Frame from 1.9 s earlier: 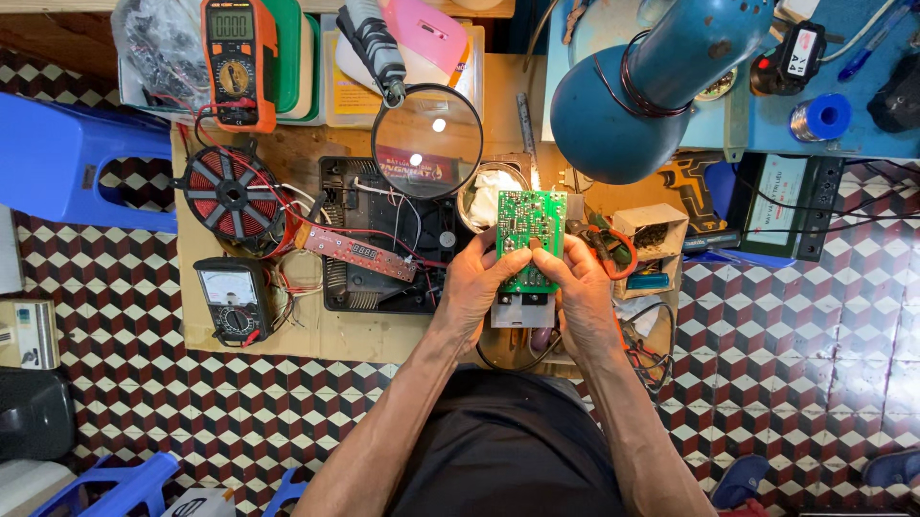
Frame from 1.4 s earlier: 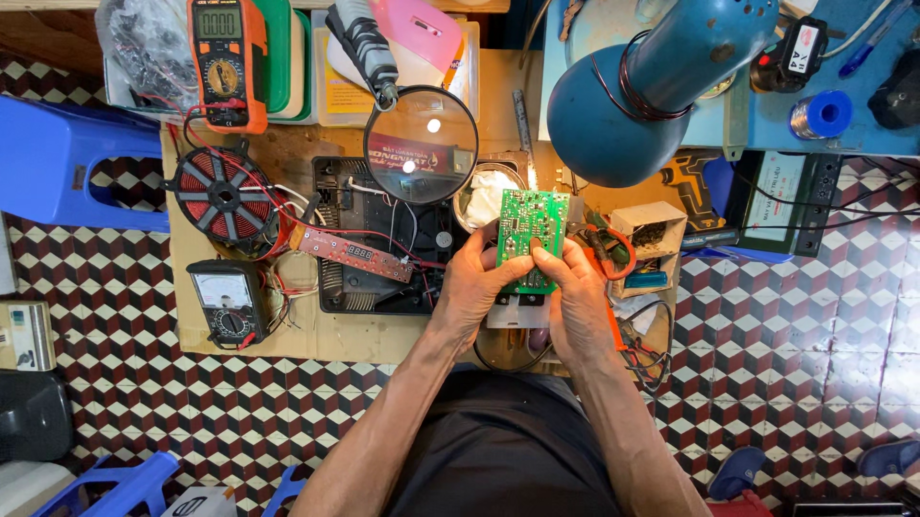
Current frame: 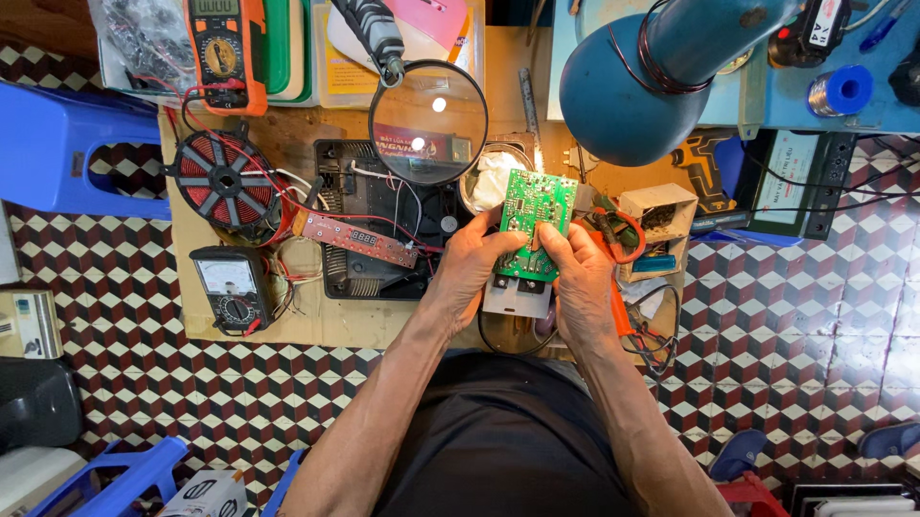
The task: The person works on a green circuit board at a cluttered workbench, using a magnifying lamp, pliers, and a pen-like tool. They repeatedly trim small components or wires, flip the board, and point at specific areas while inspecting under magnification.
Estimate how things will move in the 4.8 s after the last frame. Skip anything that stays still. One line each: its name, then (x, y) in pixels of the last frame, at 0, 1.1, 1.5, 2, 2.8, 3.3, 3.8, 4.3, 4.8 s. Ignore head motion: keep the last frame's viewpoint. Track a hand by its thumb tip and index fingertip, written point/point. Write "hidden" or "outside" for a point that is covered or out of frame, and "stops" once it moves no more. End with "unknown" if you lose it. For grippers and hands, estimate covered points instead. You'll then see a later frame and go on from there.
left hand: (520, 236)/(529, 211) (512, 231)/(521, 204) (521, 238)/(512, 201) stops

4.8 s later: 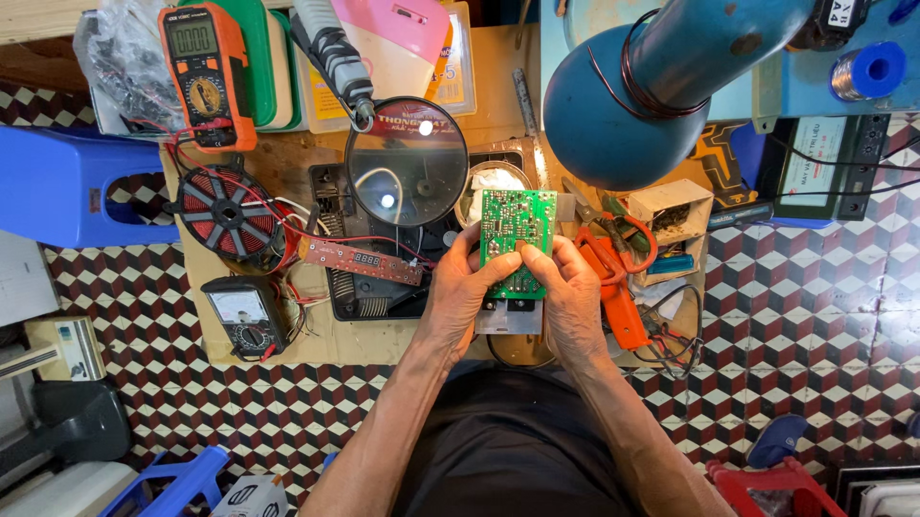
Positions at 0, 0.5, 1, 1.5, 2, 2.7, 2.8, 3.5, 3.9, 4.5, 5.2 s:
green circuit board with heatsink: (516, 256) (515, 257) (511, 255) (509, 251) (509, 245) (508, 245) (508, 247) (480, 270) (461, 275) (452, 269) (490, 278)
blue ballpoint pen: (903, 10) (903, 10) (903, 10) (903, 10) (903, 10) (903, 10) (903, 10) (903, 10) (903, 10) (913, 110) outside
right hand: (533, 251)/(523, 240) (531, 250)/(521, 240) (534, 250)/(521, 239) (556, 241)/(529, 231) (551, 240)/(528, 224) (549, 241)/(524, 225) (550, 240)/(525, 224) (750, 184)/(715, 179) outside outside (879, 298)/outside

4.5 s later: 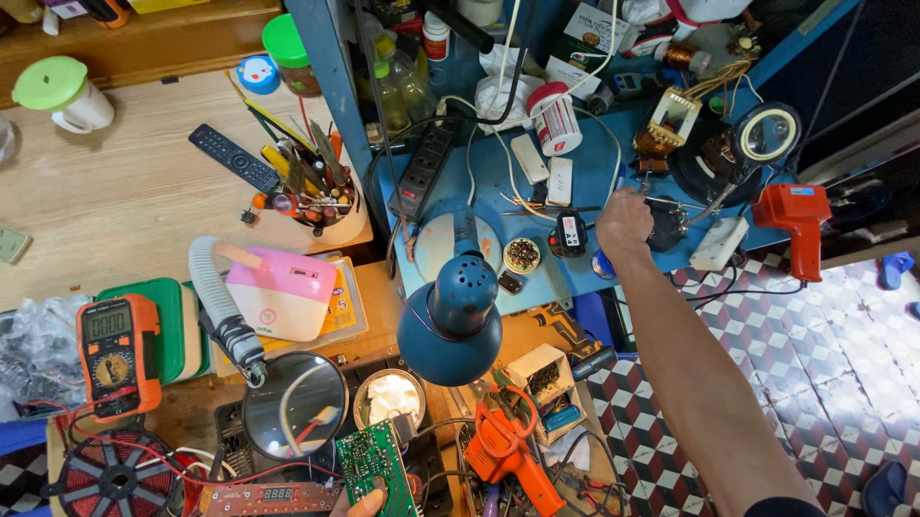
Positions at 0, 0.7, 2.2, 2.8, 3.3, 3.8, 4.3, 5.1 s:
green circuit board with heatsink: (379, 477) (407, 478) (390, 490) (403, 476) (408, 471) (397, 480) (419, 479) (432, 473)
blue ballpoint pen: (623, 275) (636, 447) hidden hidden hidden (491, 494) (479, 459) (472, 470)
left hand: (375, 490)/(375, 450) (391, 476)/(411, 457) (372, 485)/(396, 449) (393, 473)/(399, 441) (399, 473)/(398, 436) (393, 478)/(390, 441) (414, 482)/(408, 439) (422, 478)/(422, 431)
right hand: (608, 213)/(629, 198) (613, 426)/(628, 399) (502, 513)/(502, 502) (495, 512)/(499, 498) (496, 510)/(499, 496) (498, 492)/(499, 484) (461, 460)/(459, 457) (441, 467)/(445, 473)

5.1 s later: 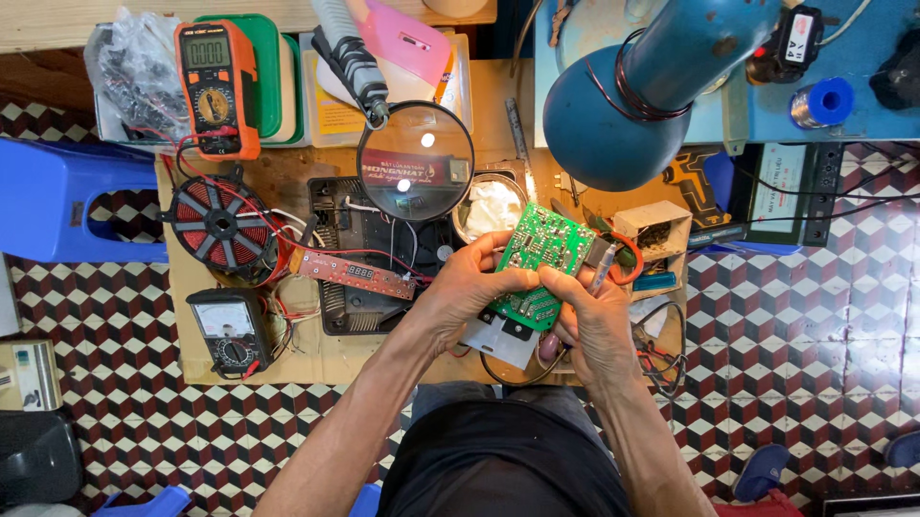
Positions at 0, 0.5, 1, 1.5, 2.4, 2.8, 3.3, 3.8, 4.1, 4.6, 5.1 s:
blue ballpoint pen: (597, 281) (598, 278) (594, 282) (591, 283) (585, 285) (585, 288) (586, 292) (595, 305) (595, 304) (595, 302) (591, 293)
left hand: (531, 278)/(527, 240) (516, 252)/(527, 233) (542, 344)/(494, 258) (530, 343)/(501, 269) (529, 346)/(509, 267) (523, 338)/(519, 269) (518, 342)/(522, 273) (520, 342)/(528, 278) (524, 340)/(528, 277) (537, 345)/(530, 278) (529, 341)/(525, 272)

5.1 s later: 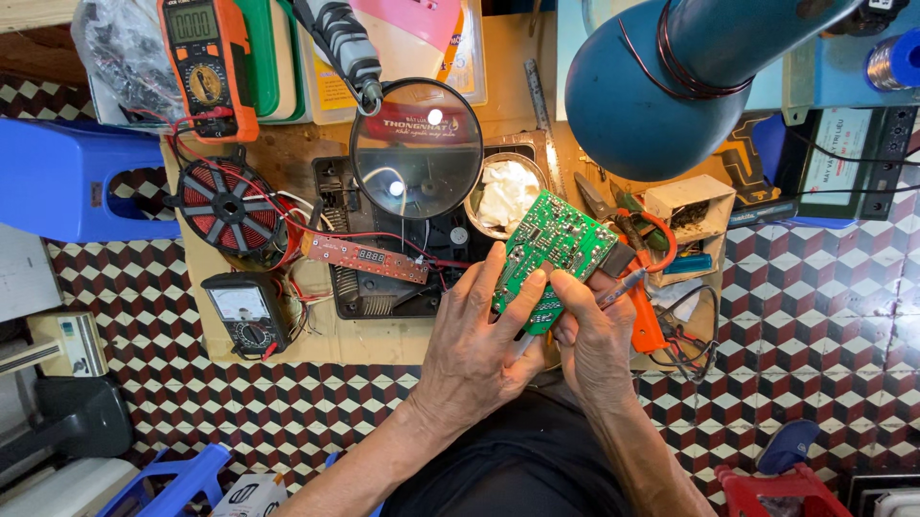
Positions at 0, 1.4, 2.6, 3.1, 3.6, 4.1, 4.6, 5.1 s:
green circuit board with heatsink: (549, 271) (550, 265) (558, 266) stops
blue ballpoint pen: (614, 293) (616, 286) (614, 292) (619, 292) (625, 298) (631, 300) (630, 298) (618, 299)
left hand: (542, 344)/(538, 275) (548, 335)/(543, 263) (543, 337)/(514, 259) (545, 335)/(546, 270) (544, 335)/(553, 276) (545, 339)/(555, 277) (538, 339)/(549, 275) (536, 339)/(545, 277)
right hand: (563, 278)/(555, 272) (582, 270)/(580, 297) (571, 269)/(564, 277) (574, 269)/(570, 276) (582, 277)/(579, 289) (585, 282)/(582, 297) (578, 281)/(576, 287) (569, 284)/(563, 282)

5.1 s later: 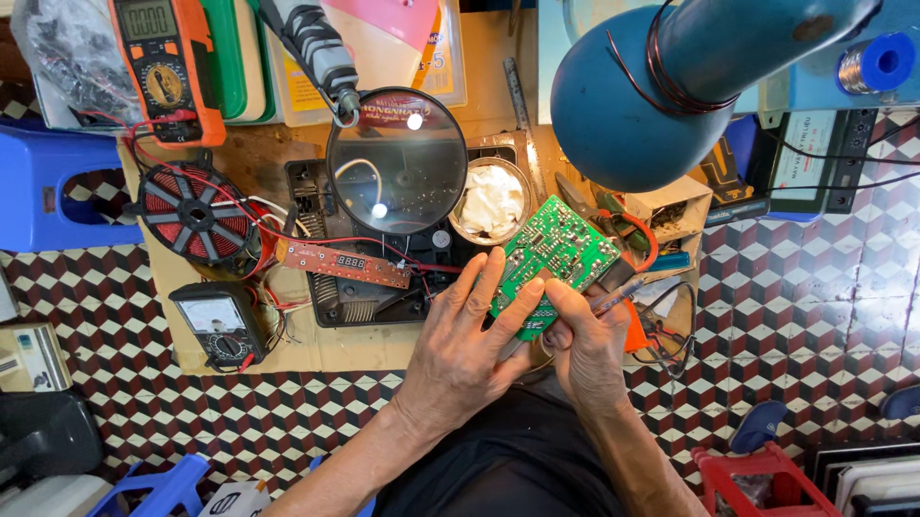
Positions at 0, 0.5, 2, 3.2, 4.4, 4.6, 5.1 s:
green circuit board with heatsink: (549, 276) (540, 274) (481, 261) (486, 266) (476, 270) stops
blue ballpoint pen: (607, 302) (602, 296) (643, 309) (554, 292) (540, 286) stops
left hand: (526, 344)/(534, 283) (524, 340)/(533, 277) (428, 279)/(483, 266) (441, 291)/(488, 277) (440, 298)/(479, 281) (440, 298)/(481, 283) (441, 301)/(479, 272)
right hand: (558, 288)/(552, 285) (551, 287)/(550, 282) (611, 307)/(602, 269) (527, 285)/(537, 268) (511, 279)/(523, 263) stops

